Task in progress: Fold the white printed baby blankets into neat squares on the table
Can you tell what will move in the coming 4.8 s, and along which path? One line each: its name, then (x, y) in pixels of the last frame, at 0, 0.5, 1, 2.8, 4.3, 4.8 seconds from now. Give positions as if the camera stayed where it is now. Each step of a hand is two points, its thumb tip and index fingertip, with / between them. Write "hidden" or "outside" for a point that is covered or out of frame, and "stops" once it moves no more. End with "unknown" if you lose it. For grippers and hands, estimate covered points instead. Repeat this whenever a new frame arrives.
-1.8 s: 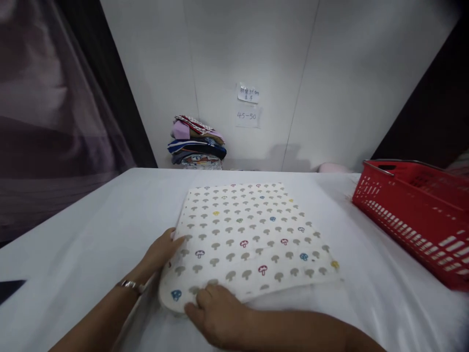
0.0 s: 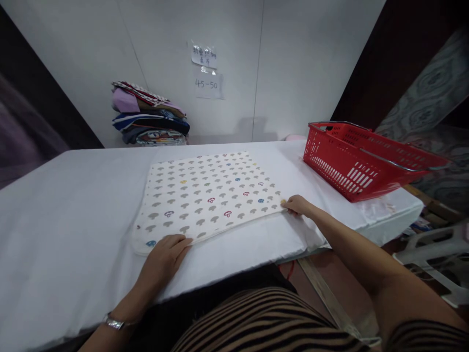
white mushroom-print baby blanket: (206, 190) (207, 189) (208, 191) (218, 190) (215, 186) (217, 185)
left hand: (189, 246)/(192, 242) (177, 251)/(189, 240) (156, 252)/(170, 239) (161, 173)/(160, 177) (165, 183)/(158, 193) (171, 182)/(164, 183)
right hand: (280, 205)/(288, 209) (283, 204)/(286, 206) (287, 204)/(281, 201) (252, 161)/(253, 164) (251, 154)/(254, 153) (259, 170)/(259, 176)

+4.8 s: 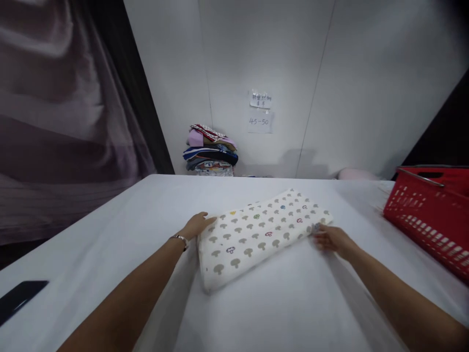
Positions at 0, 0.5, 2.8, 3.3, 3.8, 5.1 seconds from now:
white mushroom-print baby blanket: (262, 232) (267, 241) (261, 236) (259, 242) (255, 240) (256, 237)
left hand: (216, 219)/(210, 216) (231, 250)/(224, 253) (189, 246)/(191, 241) (189, 257)/(180, 248) (195, 235)/(185, 234) (268, 260)/(268, 261)
right hand: (318, 222)/(317, 229) (303, 222)/(307, 221) (338, 252)/(329, 243) (347, 252)/(335, 232) (311, 221)/(317, 222) (338, 253)/(328, 250)

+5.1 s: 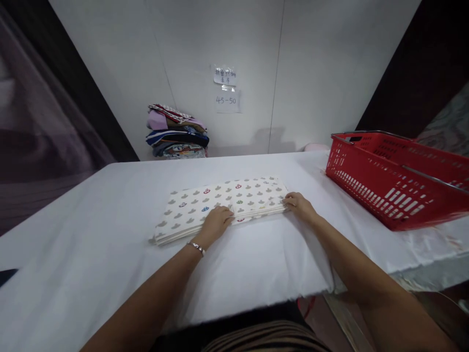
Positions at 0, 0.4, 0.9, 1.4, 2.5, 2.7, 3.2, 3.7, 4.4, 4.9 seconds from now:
left hand: (234, 216)/(235, 218) (243, 214)/(244, 213) (247, 216)/(247, 219) (250, 214)/(251, 216) (252, 214)/(253, 217) (249, 217)/(251, 218) (218, 221)/(221, 220) (218, 219)/(220, 223) (220, 227)/(220, 226) (217, 226)/(219, 228)
right hand: (287, 203)/(281, 203) (288, 205)/(281, 204) (290, 207)/(284, 206) (286, 206)/(281, 207) (289, 207)/(282, 205) (288, 208)/(282, 207) (263, 213)/(257, 215) (243, 216)/(241, 219) (245, 220)/(242, 220) (247, 221)/(242, 221)

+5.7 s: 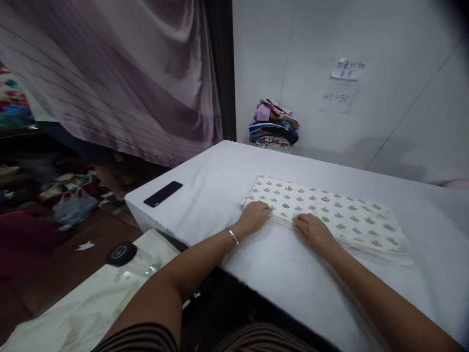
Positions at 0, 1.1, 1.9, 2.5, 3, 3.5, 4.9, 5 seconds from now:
white mushroom-print baby blanket: (315, 212) (313, 212) (312, 213) (316, 210) (303, 211) (304, 209) (309, 210) (310, 211)
left hand: (269, 216)/(271, 215) (242, 198)/(242, 197) (243, 209)/(243, 202) (243, 208)/(244, 203) (242, 210)/(244, 205) (243, 210)/(245, 204) (237, 211)/(240, 202) (237, 210)/(240, 202)
right hand: (296, 224)/(292, 225) (254, 200)/(254, 204) (246, 208)/(248, 211) (267, 181)/(257, 178) (262, 181)/(257, 185) (264, 180)/(260, 182) (248, 206)/(248, 208) (247, 207)/(247, 208)

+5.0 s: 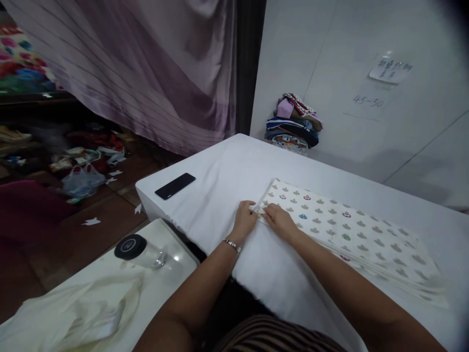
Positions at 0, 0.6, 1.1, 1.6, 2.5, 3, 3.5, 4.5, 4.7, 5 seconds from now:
white mushroom-print baby blanket: (336, 229) (338, 226) (335, 226) (334, 226) (326, 222) (326, 221) (325, 222) (332, 224) (334, 226) (342, 230)
left hand: (252, 214)/(256, 206) (258, 209)/(259, 211) (281, 226)/(286, 223) (282, 227)/(284, 224) (294, 220)/(291, 209) (288, 195)/(282, 186) (287, 197)/(281, 187) (289, 187)/(285, 181) (267, 190)/(265, 183) (255, 204)/(254, 207)
right hand: (264, 213)/(262, 213) (270, 224)/(266, 218) (334, 250)/(326, 243) (337, 253)/(327, 243) (399, 275)/(394, 262) unknown

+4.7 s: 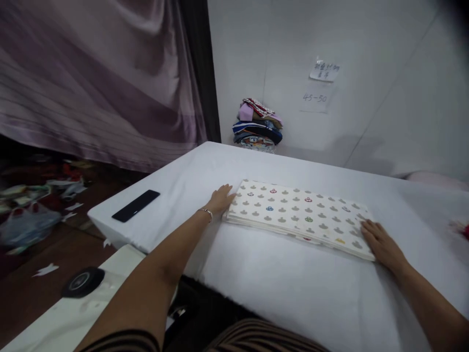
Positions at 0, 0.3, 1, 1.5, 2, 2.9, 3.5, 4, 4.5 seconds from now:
white mushroom-print baby blanket: (298, 212) (301, 214) (300, 218) (297, 217) (295, 219) (294, 218) (293, 212) (291, 210) (289, 208)
left hand: (234, 192)/(233, 185) (222, 208)/(223, 211) (225, 217)/(225, 217) (226, 218)/(225, 218) (224, 221)/(226, 220) (223, 222)/(225, 222) (224, 218)/(230, 214) (225, 217)/(229, 214) (228, 217)/(231, 209)
right hand: (362, 229)/(358, 224) (339, 236)/(333, 227) (233, 216)/(232, 216) (231, 220)/(231, 219) (232, 209)/(233, 214) (228, 217)/(227, 220) (243, 222)/(237, 217) (379, 261)/(367, 248) unknown

